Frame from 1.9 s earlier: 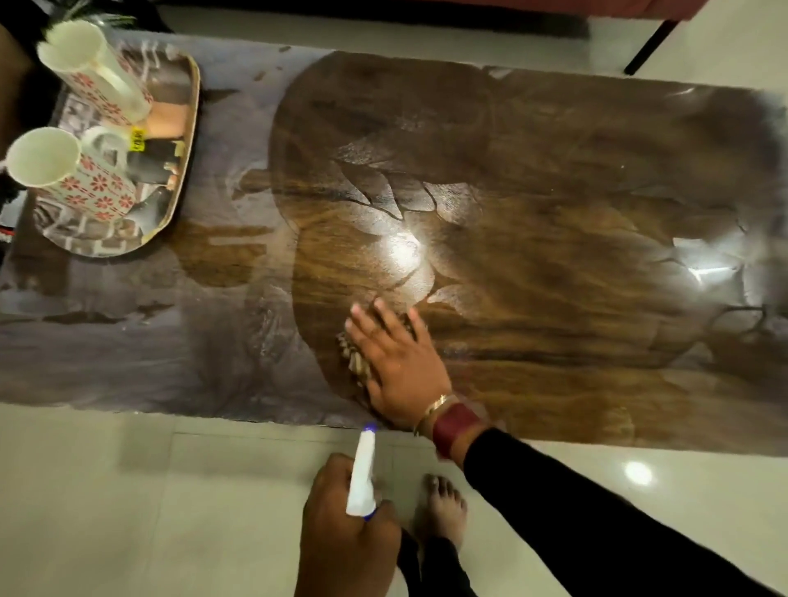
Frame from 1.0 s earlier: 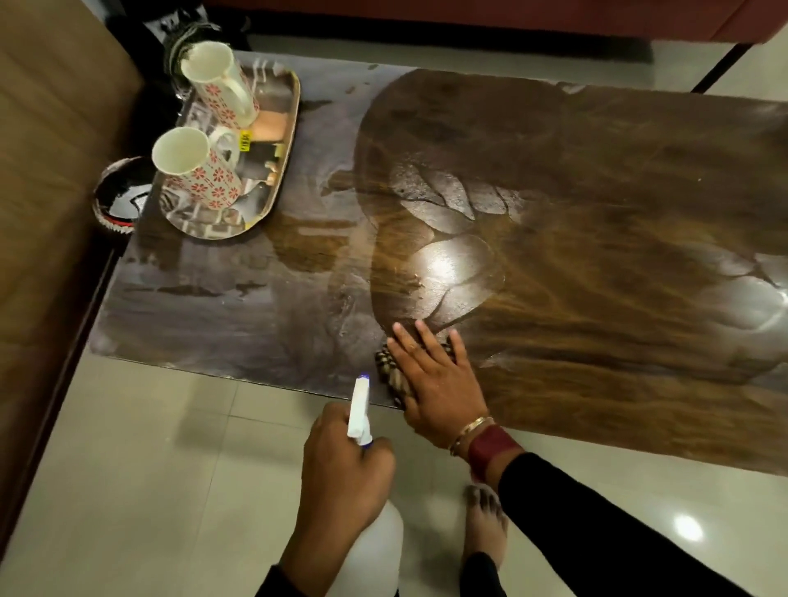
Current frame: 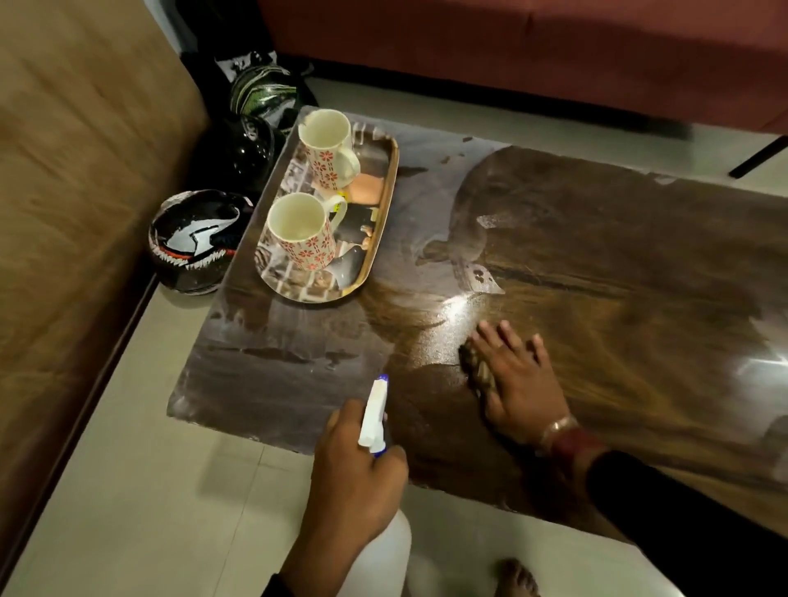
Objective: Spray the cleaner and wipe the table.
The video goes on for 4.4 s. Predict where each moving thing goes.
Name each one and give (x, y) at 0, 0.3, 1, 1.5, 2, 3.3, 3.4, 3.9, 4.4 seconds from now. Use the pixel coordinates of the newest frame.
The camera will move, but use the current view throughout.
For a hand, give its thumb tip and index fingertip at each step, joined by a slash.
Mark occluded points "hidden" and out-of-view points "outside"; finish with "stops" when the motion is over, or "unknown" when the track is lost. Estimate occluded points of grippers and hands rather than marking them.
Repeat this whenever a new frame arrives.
white spray bottle with blue nozzle: (376, 474) (377, 421) (408, 312) (434, 271) (452, 256) (340, 392) (327, 411) (265, 462) (199, 502)
checkered cloth: (485, 369) (413, 275) (420, 190) (468, 156) (427, 165) (373, 341) (372, 329) (360, 416) (260, 410)
left hand: (393, 444)/(385, 420) (393, 400)/(378, 368) (418, 300)/(411, 286) (440, 256)/(430, 249) (457, 230)/(446, 221) (354, 366)/(342, 347) (338, 387)/(325, 377) (278, 441)/(265, 428) (217, 468)/(197, 459)
right hand: (487, 389)/(475, 338) (403, 287)/(408, 248) (412, 202)/(412, 170) (468, 166)/(465, 134) (429, 172)/(419, 137) (378, 348)/(362, 306) (373, 334)/(368, 292) (369, 434)/(351, 379) (264, 426)/(241, 380)

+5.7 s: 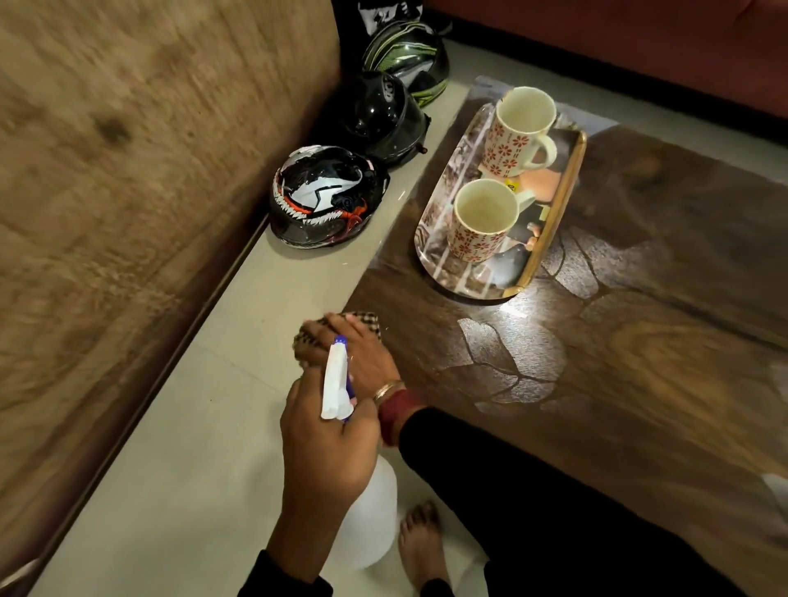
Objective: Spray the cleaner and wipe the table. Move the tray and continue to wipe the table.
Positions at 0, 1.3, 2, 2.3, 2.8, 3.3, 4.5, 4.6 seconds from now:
white spray bottle with blue nozzle: (351, 449) (540, 388) (533, 388) (523, 387) stops
checkered cloth: (335, 335) (556, 390) (571, 426) (577, 426) (586, 447) stops
printed serving tray: (502, 201) (502, 201) (502, 201) (502, 201) (502, 201) (501, 203) (664, 249) (708, 267)
cream mug with red flowers: (483, 219) (483, 219) (483, 219) (483, 219) (483, 219) (483, 219) (647, 222) (696, 232)
cream mug with red flowers: (520, 129) (520, 129) (520, 129) (520, 129) (520, 129) (520, 129) (781, 196) outside
left hand: (365, 396)/(334, 363) (548, 373)/(557, 323) (543, 387)/(556, 328) (554, 431)/(501, 330) (521, 313)/(459, 268) (443, 266)/(419, 272) (582, 239)/(580, 233) (625, 242)/(620, 236)
right hand: (316, 360)/(301, 334) (549, 409)/(556, 361) (555, 446)/(576, 394) (559, 445)/(584, 394) (618, 253)/(629, 232) (593, 135)/(603, 112) outside outside

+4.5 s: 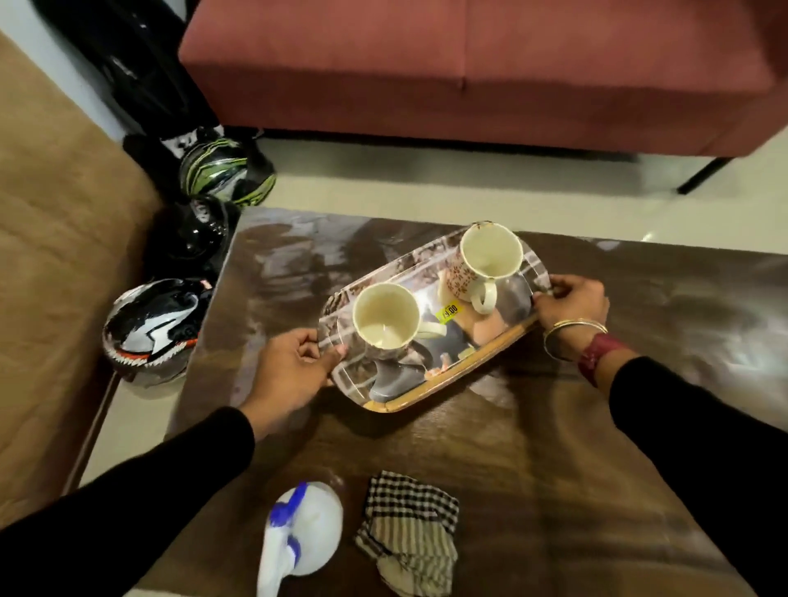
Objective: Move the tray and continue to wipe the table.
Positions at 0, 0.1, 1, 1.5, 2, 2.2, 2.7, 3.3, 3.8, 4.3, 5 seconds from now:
white spray bottle with blue nozzle: (295, 534) (295, 534) (295, 534) (295, 534) (295, 534) (295, 534) (295, 534) (308, 531) (271, 530) (255, 515) (265, 447)
checkered cloth: (410, 532) (410, 532) (410, 532) (410, 532) (410, 532) (410, 532) (405, 521) (391, 477) (355, 405) (273, 411) (359, 249)
printed serving tray: (433, 319) (470, 323) (606, 400) (595, 404) (613, 407) stops
cream mug with red flowers: (387, 320) (425, 318) (582, 382) (572, 388) (589, 396) stops
cream mug with red flowers: (485, 261) (534, 272) (696, 387) (683, 391) (701, 400) stops
left hand: (341, 351)/(337, 347) (373, 344)/(368, 339) (531, 374)/(517, 358) (524, 384)/(507, 365) (535, 409)/(523, 380) (550, 444)/(534, 412) outside (340, 508)/(311, 469) (264, 469)/(246, 461) (251, 487)/(217, 470) (258, 407)/(243, 396)
right hand: (534, 293)/(537, 283) (577, 313)/(581, 301) (730, 449)/(753, 458) (724, 455)/(739, 460) (660, 515)/(686, 522) (543, 571)/(544, 552) (395, 582)/(398, 512) (384, 508)/(378, 453) (341, 421)/(345, 379) (277, 432)/(253, 398) (357, 258)/(360, 231)

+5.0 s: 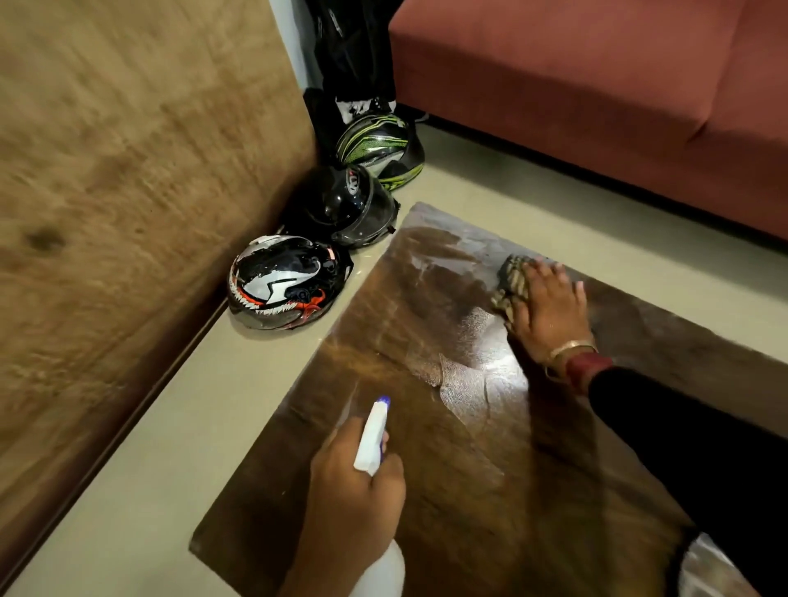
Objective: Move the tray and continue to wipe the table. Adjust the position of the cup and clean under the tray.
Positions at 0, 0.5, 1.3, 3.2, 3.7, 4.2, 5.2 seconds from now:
white spray bottle with blue nozzle: (374, 492) (381, 456) (347, 444) hidden (399, 554) (382, 540) (382, 540)
checkered cloth: (522, 291) (439, 372) (363, 290) (522, 571) (517, 573) (528, 592) (528, 592)
printed serving tray: (712, 570) (712, 570) (712, 570) (712, 570) (712, 570) (712, 570) outside
left hand: (394, 456)/(386, 439) (396, 409)/(389, 402) (364, 364)/(351, 353) unknown
right hand: (524, 304)/(534, 271) (441, 385)/(427, 340) (367, 305)/(360, 266) outside/(524, 534) outside/(522, 537) outside/(567, 576) outside

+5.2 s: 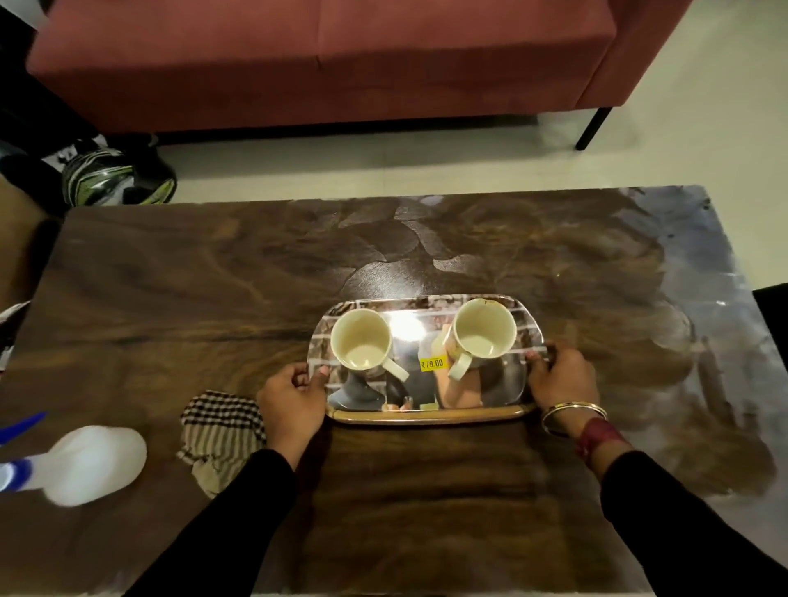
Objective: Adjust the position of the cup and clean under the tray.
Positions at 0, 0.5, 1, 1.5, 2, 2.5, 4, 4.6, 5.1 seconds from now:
white spray bottle with blue nozzle: (68, 468) (68, 468) (68, 468) (68, 468) (68, 468) (68, 468) (83, 466) (327, 350) (745, 381)
checkered cloth: (223, 439) (223, 439) (223, 439) (223, 439) (223, 439) (223, 439) (207, 401) (464, 346) outside
printed serving tray: (427, 359) (407, 355) stops
cream mug with red flowers: (362, 341) (362, 341) (335, 336) stops
cream mug with red flowers: (483, 331) (483, 331) (448, 320) (464, 330) (464, 331) (475, 338) stops
left hand: (322, 366)/(317, 374) (288, 341)/(283, 352) (368, 344)/(308, 316) (359, 354)/(315, 303) (359, 355)/(300, 298) (325, 416)/(284, 378) (58, 448)/(20, 421) (344, 337)/(355, 278) outside
right hand: (533, 357)/(535, 353) (491, 319)/(522, 327) (418, 330)/(471, 314) (432, 352)/(477, 311) (434, 351)/(477, 311) (414, 380)/(466, 347) (209, 425)/(204, 389) (458, 392)/(456, 340) outside

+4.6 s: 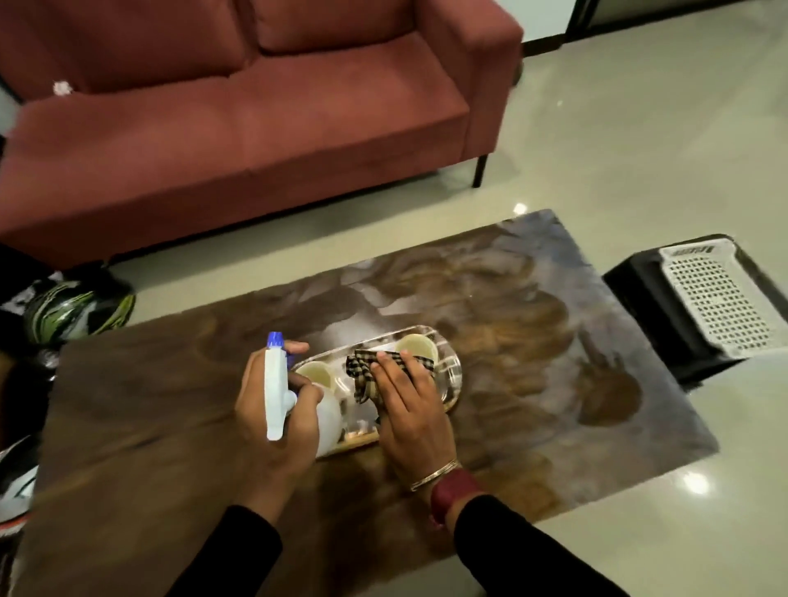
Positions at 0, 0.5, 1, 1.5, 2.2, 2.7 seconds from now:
white spray bottle with blue nozzle: (295, 404) (587, 333) (764, 237) outside (735, 237) (719, 249)
checkered cloth: (379, 373) (692, 309) outside outside (764, 295) (762, 296)
left hand: (301, 389)/(298, 354) (586, 327)/(606, 284) (771, 232)/(783, 197) (784, 222)/outside (732, 238)/(747, 210) (726, 244)/(725, 225)
right hand: (385, 402)/(376, 371) (626, 353)/(610, 321) (776, 305)/(773, 271) (781, 300)/(768, 271) (704, 336)/(689, 311) (702, 335)/(687, 312)

